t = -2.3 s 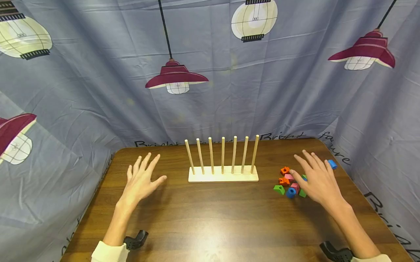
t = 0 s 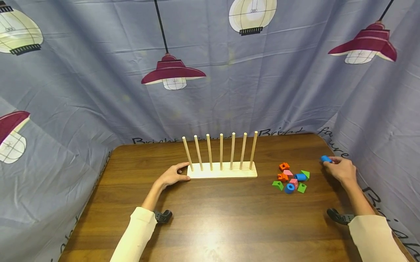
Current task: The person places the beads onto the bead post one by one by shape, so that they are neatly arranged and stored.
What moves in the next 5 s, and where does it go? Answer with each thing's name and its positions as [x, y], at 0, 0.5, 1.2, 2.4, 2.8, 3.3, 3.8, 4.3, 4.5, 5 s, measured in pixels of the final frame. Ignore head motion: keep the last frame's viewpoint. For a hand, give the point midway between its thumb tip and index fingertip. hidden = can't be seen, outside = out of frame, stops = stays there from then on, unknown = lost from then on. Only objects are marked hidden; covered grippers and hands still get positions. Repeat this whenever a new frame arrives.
blue cylinder bead: [326, 160] [295, 147] [248, 138] [183, 133] [185, 142] [191, 163] [192, 168] stops
right hand: [332, 160] [300, 148] [249, 140] [185, 135] [187, 143] [193, 164] [194, 167] [199, 168] [207, 174] [263, 173]

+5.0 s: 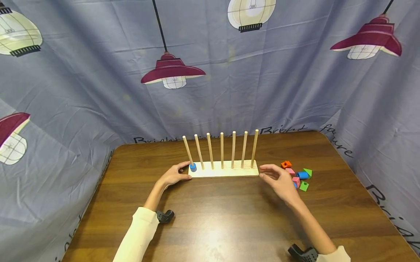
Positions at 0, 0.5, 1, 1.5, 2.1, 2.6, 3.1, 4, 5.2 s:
blue cylinder bead: [295, 186] [295, 186] [292, 186] [290, 185] [275, 175] [230, 156] [194, 141] [184, 136] [192, 163]
right hand: [264, 172] [302, 188] [299, 187] [295, 185] [278, 175] [233, 158] [197, 141] [186, 136] [195, 163]

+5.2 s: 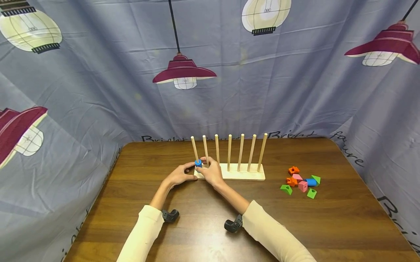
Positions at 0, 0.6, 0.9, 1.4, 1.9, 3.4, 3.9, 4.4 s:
blue cylinder bead: [311, 183] [311, 183] [311, 183] [311, 183] [311, 181] [291, 154] [248, 138] [205, 134]
right hand: [202, 164] [228, 180] [266, 180] [312, 179] [319, 181] [295, 156] [251, 139] [207, 135]

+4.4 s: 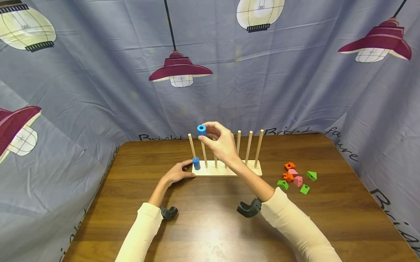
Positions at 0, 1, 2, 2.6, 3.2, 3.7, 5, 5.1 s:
blue cylinder bead: [202, 131] [189, 135] [195, 157] stops
green triangle bead: [283, 184] [283, 184] [283, 184] [283, 184] [283, 184] [283, 184] [253, 160] [245, 154]
right hand: [204, 132] [192, 136] [198, 159] [217, 168] [278, 177] [290, 185] [260, 161] [253, 155]

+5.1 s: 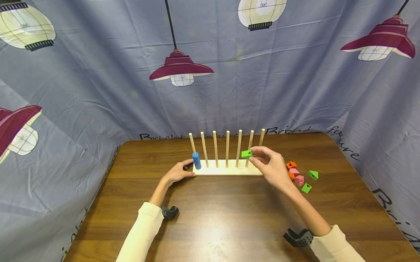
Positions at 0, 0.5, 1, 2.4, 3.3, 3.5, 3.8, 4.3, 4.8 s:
green triangle bead: [247, 154] [214, 135] [201, 132] [206, 156] [208, 166] stops
right hand: [254, 155] [220, 135] [205, 131] [210, 155] [215, 164] [224, 166] [256, 169] [309, 183] [314, 188]

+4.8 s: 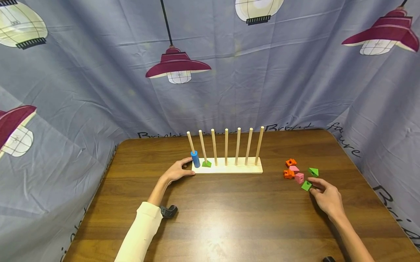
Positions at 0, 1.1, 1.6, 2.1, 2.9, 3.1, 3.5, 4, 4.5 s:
green triangle bead: [306, 186] [290, 184] [249, 161] [214, 134] [200, 133] [201, 135] [204, 151] [206, 161] [206, 161]
right hand: [314, 186] [295, 185] [255, 162] [219, 135] [204, 132] [205, 135] [207, 151] [209, 160] [214, 161]

